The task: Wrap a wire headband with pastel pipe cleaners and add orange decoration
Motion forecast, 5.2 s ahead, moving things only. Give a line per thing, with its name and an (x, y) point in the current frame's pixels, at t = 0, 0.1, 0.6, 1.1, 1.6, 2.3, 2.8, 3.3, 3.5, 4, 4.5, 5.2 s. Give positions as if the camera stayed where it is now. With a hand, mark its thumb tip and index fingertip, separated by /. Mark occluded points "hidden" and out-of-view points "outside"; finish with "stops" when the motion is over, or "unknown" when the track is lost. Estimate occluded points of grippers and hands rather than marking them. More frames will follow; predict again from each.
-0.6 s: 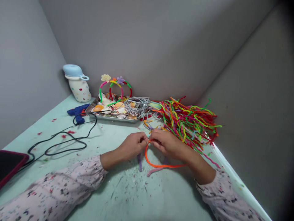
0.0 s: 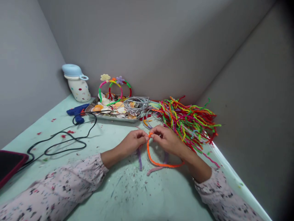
orange pipe cleaner: (151, 160) (150, 160) (152, 159) (152, 156) (152, 155) (156, 147) (155, 148) (153, 154) (152, 158) (140, 163) (140, 164) (135, 161)
left hand: (150, 138)/(148, 141) (150, 137)/(147, 141) (151, 138)/(149, 142) (149, 136)/(145, 139) (147, 134)/(145, 137) (145, 134)/(143, 136) (146, 134)/(143, 136) (145, 135)/(143, 137) (146, 135)/(144, 138) (149, 137)/(148, 139) (149, 138)/(149, 139) (149, 137)/(146, 139)
right hand: (153, 135)/(150, 136) (152, 136)/(150, 137) (153, 136)/(151, 137) (151, 135)/(149, 135) (150, 140)/(149, 144) (150, 137)/(150, 141) (151, 133)/(149, 135) (152, 139)/(144, 137) (152, 139)/(145, 137) (154, 138)/(151, 138) (155, 140)/(153, 141) (154, 139)/(150, 138)

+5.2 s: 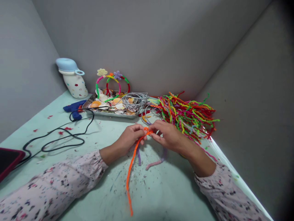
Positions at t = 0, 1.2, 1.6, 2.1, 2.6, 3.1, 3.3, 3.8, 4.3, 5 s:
orange pipe cleaner: (134, 156) (131, 157) (128, 153) (122, 161) (122, 163) (121, 163) (128, 152) (128, 154) (122, 162) (125, 159)
right hand: (152, 135)/(149, 133) (154, 132)/(151, 132) (154, 131)/(152, 132) (151, 130)/(151, 133) (152, 130)/(151, 134) (152, 129)/(151, 132) (153, 130)/(149, 125) (153, 132)/(151, 132) stops

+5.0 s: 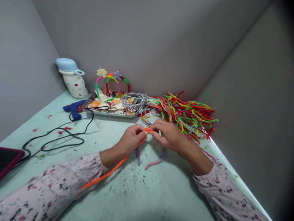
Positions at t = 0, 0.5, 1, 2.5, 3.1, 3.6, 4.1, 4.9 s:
orange pipe cleaner: (124, 160) (122, 164) (129, 154) (125, 162) (135, 154) (138, 152) (143, 152) (140, 150)
right hand: (153, 133)/(151, 133) (152, 131)/(150, 132) (151, 133)/(147, 131) (150, 133)/(150, 134) (151, 128)/(149, 131) (151, 129)/(151, 133) (150, 128)/(150, 133) (148, 130)/(147, 130)

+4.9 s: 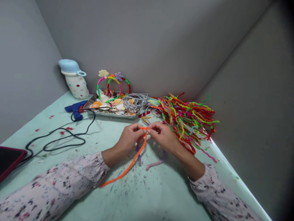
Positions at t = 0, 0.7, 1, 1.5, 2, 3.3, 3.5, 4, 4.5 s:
orange pipe cleaner: (141, 150) (139, 148) (145, 148) (146, 148) (144, 146) (141, 143) (140, 141) stops
right hand: (149, 130)/(147, 131) (147, 133)/(147, 138) (149, 135)/(148, 138) (149, 133)/(149, 135) (149, 131)/(149, 134) (148, 129)/(147, 131) (149, 128)/(147, 130) (151, 134)/(147, 131) (149, 135)/(145, 133)

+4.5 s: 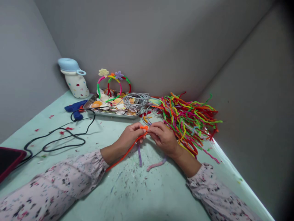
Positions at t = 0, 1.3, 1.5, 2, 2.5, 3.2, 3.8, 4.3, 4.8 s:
orange pipe cleaner: (140, 138) (146, 129) (146, 129) (146, 130) (146, 131) (146, 129) stops

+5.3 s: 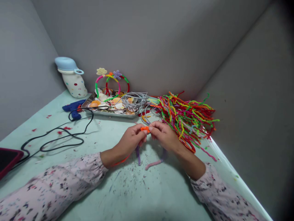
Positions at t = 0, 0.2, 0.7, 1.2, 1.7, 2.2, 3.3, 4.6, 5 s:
orange pipe cleaner: (145, 129) (144, 128) (143, 131) (143, 136) (142, 136) (148, 136) (146, 132) stops
left hand: (148, 131)/(148, 136) (148, 130)/(149, 133) (146, 128)/(147, 131) (146, 129)/(145, 134) (145, 128)/(145, 129) (145, 130)/(144, 133) stops
right hand: (150, 128)/(149, 132) (150, 127)/(150, 132) (150, 127)/(149, 131) (149, 129)/(148, 131) (145, 134)/(146, 137) (148, 135)/(147, 136) (149, 132)/(148, 135) (150, 130)/(150, 132) (149, 131)/(148, 128)

